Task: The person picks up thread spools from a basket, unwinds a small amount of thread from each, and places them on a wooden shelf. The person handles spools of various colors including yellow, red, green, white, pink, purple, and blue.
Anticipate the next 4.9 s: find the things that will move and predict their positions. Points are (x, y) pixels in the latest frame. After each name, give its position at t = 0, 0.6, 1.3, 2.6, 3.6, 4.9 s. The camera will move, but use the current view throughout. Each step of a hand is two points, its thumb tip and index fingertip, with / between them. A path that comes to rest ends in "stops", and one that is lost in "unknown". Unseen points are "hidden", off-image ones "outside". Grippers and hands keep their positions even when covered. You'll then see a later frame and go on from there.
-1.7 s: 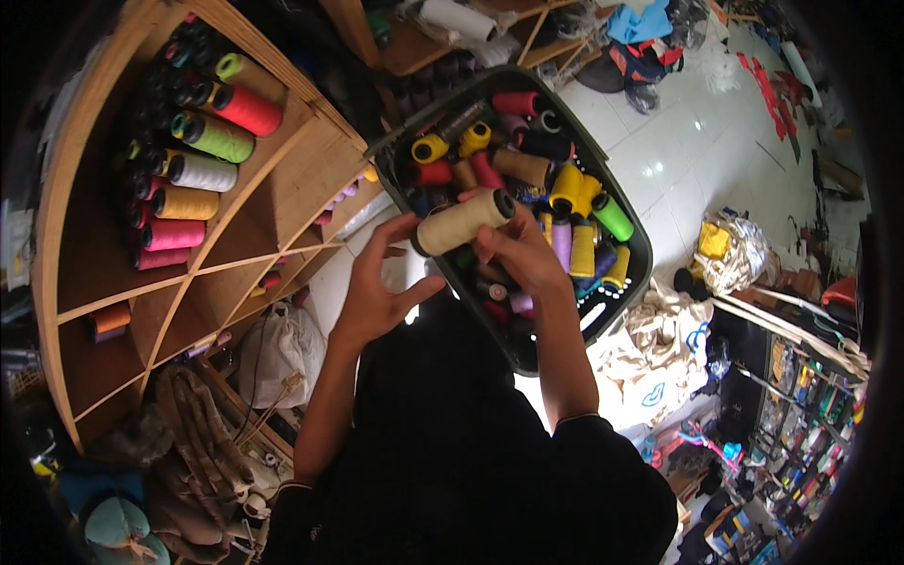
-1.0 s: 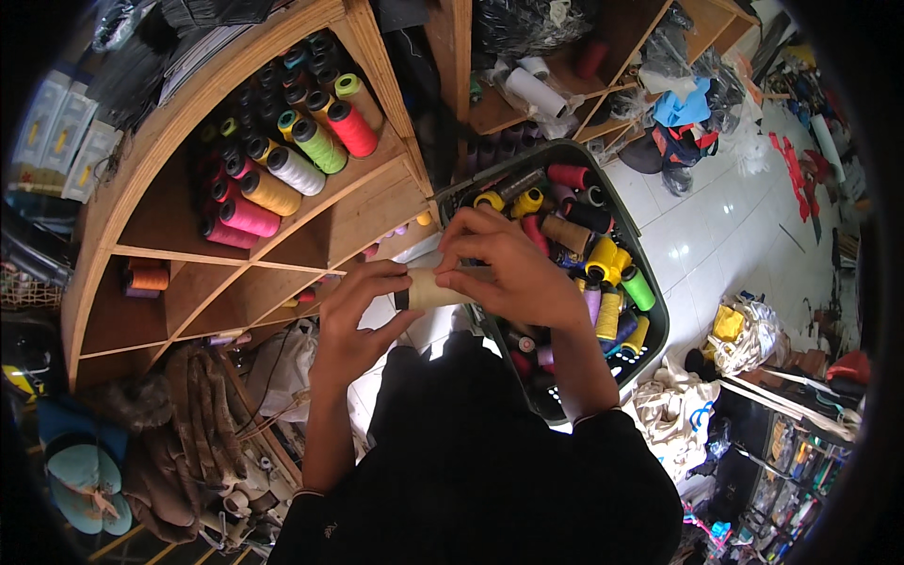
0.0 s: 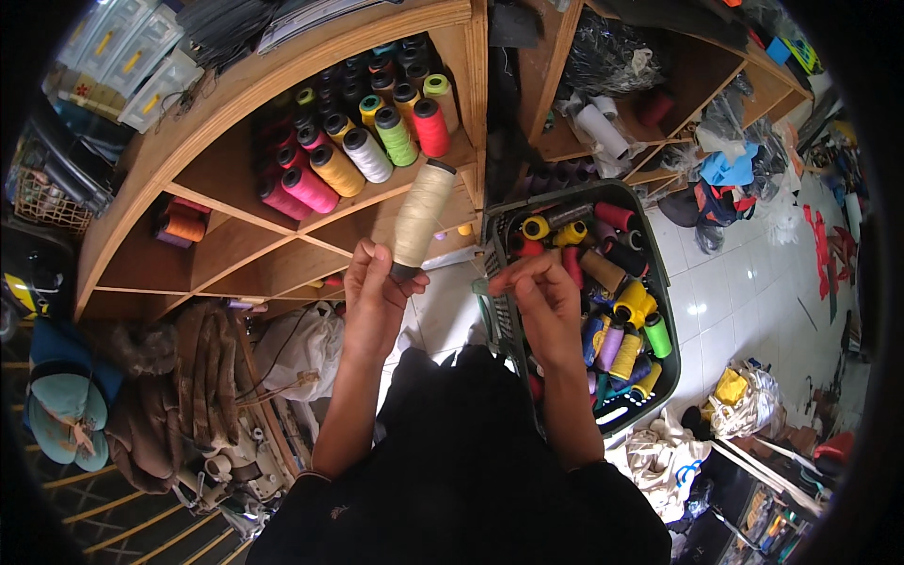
cream thread spool: (421, 216) (452, 239) (432, 245) (383, 243) (398, 252) (403, 258)
left hand: (377, 246)/(383, 255) (432, 301)/(400, 279) (400, 281)/(421, 251) (375, 262)/(384, 251) (364, 250)/(407, 246) (371, 259)/(413, 248)
right hand: (520, 280)/(513, 280) (456, 295)/(444, 280) (452, 280)/(460, 249) (447, 319)/(448, 321) (440, 297)/(438, 301) (428, 300)/(433, 284)

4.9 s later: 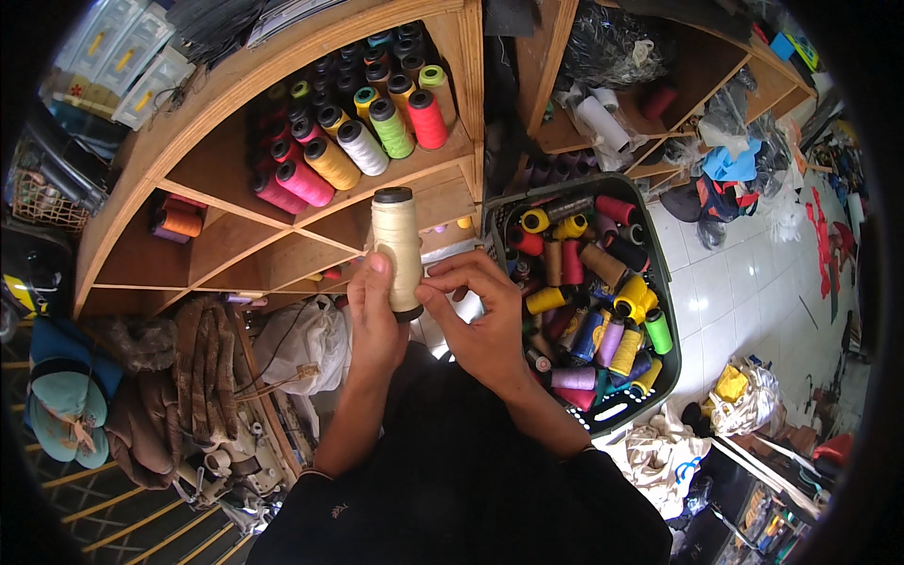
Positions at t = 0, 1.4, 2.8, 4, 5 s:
cream thread spool: (397, 251) (393, 252) (222, 238) (219, 156) (221, 157)
left hand: (364, 253)/(408, 241) (331, 258)/(363, 254) (232, 243)/(217, 232) (232, 172)/(232, 166) (224, 176)/(233, 162)
right hand: (422, 294)/(427, 278) (385, 293)/(384, 250) (241, 267)/(236, 226) (210, 180)/(220, 167) (213, 173)/(218, 172)

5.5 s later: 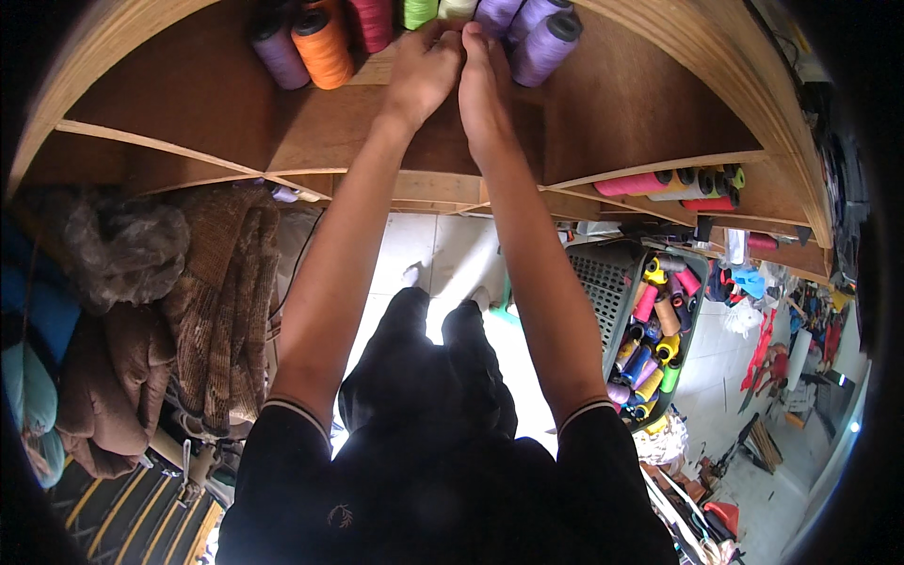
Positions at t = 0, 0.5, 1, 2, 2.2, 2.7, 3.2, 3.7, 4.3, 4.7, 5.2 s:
dark blue thread spool: hidden hidden hidden hidden hidden (638, 362) (638, 362) (644, 365) (624, 329) (650, 349) (636, 320)
left hand: (454, 36)/(460, 27) (499, 47)/(503, 42) (403, 58)/(419, 51) (287, 97)/(312, 79) (280, 99)/(308, 78) (425, 225)/(473, 214) (533, 327)/(544, 295) (361, 317)/(351, 307) (451, 275)/(440, 270) (379, 330)/(369, 326) (429, 317)/(419, 313)
right hand: (465, 29)/(461, 26) (512, 62)/(520, 54) (471, 68)/(476, 40) (358, 70)/(371, 51) (342, 82)/(345, 71) (455, 303)/(466, 236) (598, 318)/(563, 289) (619, 362)/(635, 372) (604, 325)/(610, 331) (629, 344)/(633, 345) (613, 320)/(620, 321)

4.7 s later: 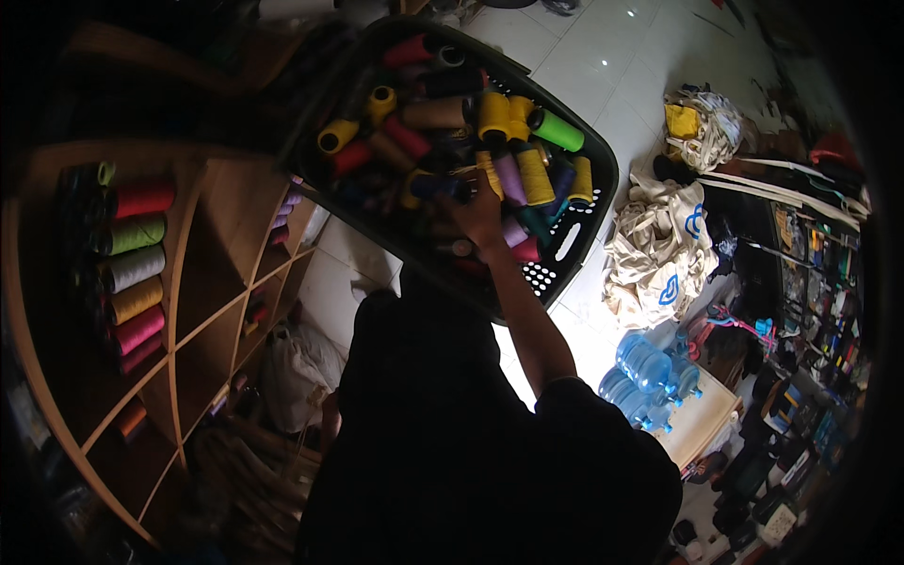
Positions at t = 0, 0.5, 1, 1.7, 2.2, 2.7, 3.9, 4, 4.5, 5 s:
large pink-red thread spool: (525, 250) (525, 250) (525, 250) (525, 250) (525, 250) (525, 250) (417, 222) (396, 216) (290, 230) (296, 236)
dark blue thread spool: (438, 186) (396, 184) (382, 205) (382, 205) (382, 205) (382, 205) (382, 205) hidden hidden hidden
left hand: (335, 387)/(337, 386) (326, 364)/(329, 360) (357, 384)/(359, 380) (353, 377)/(357, 378) (347, 372)/(352, 371) (346, 376)/(349, 373) (383, 293)/(356, 234) (370, 294)/(350, 236) (282, 323)/(227, 296) (278, 346)/(208, 337)
right hand: (436, 197)/(457, 178) (414, 189)/(430, 170) (441, 230)/(432, 214) (433, 219)/(431, 206) (415, 168)/(420, 159) (450, 255)/(449, 254) (437, 222)/(444, 198) (417, 212)/(422, 176) (297, 314)/(274, 291) (278, 323)/(246, 333)

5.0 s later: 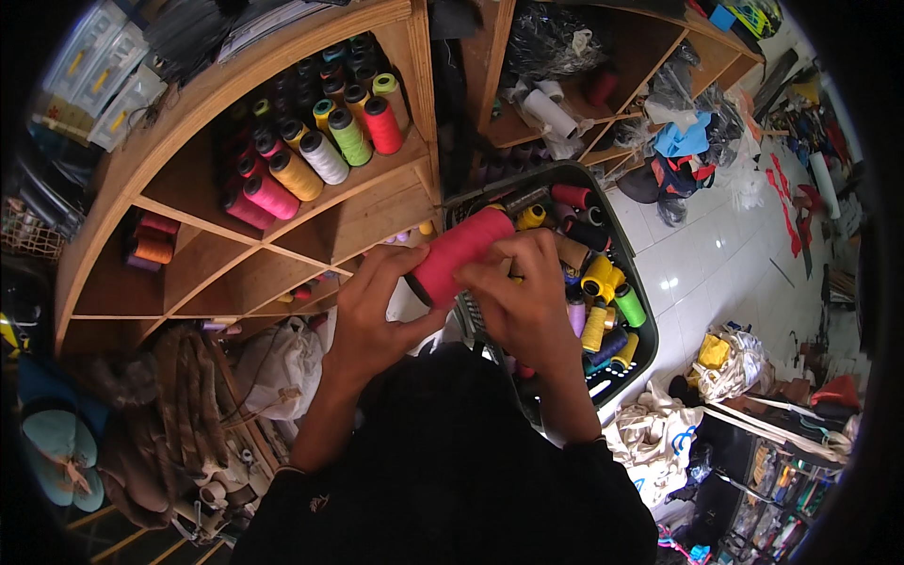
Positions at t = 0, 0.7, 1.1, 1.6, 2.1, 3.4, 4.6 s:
large pink-red thread spool: (460, 254) (467, 254) (410, 248) (392, 257) (360, 284) (271, 302) (140, 285)
left hand: (443, 300)/(423, 249) (448, 302)/(433, 251) (416, 288)/(381, 254) (386, 296)/(369, 273) (364, 331)/(335, 303) (272, 337)/(275, 310) (149, 313)/(160, 296)
right hand: (476, 284)/(465, 269) (479, 284)/(474, 271) (558, 278)/(557, 270) (481, 268)/(486, 235) (348, 269)/(361, 242) (274, 317)/(290, 271) (155, 293)/(153, 265)

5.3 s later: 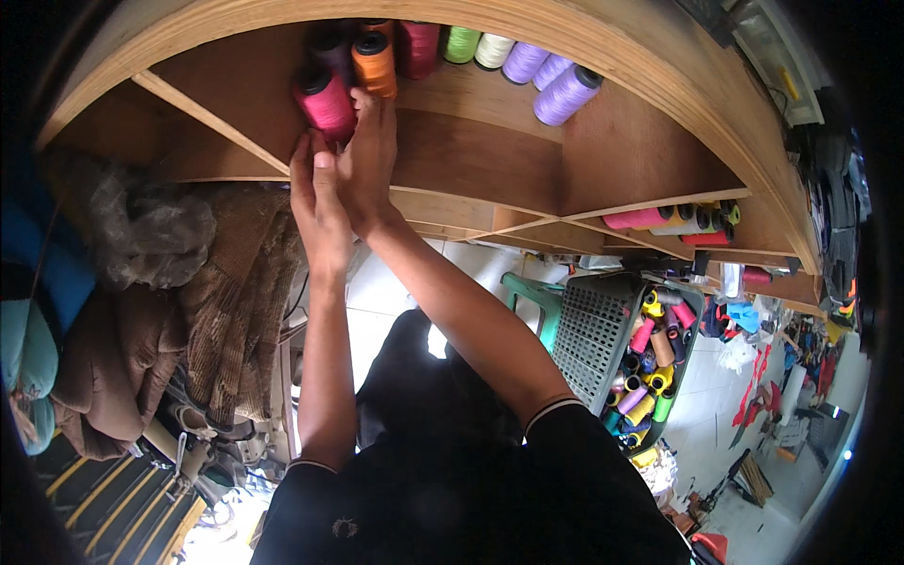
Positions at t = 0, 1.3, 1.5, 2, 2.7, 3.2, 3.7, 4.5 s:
grey thread spool with yellow label: hidden hidden hidden (630, 395) (616, 372) (662, 318) (675, 318) (672, 317)
left hand: (319, 152)/(311, 135) (410, 251)/(466, 241) (493, 263)/(539, 275) (513, 357)/(523, 323) (372, 365)/(362, 359) (398, 360)/(392, 361) (395, 368)/(394, 374) (413, 360)/(404, 358)
right hand: (323, 134)/(357, 90) (444, 335)/(459, 262) (511, 327)/(518, 280) (610, 373)/(596, 355) (597, 368)/(613, 369) (661, 321)/(659, 328) (675, 321)/(687, 323) (631, 324)/(638, 316)

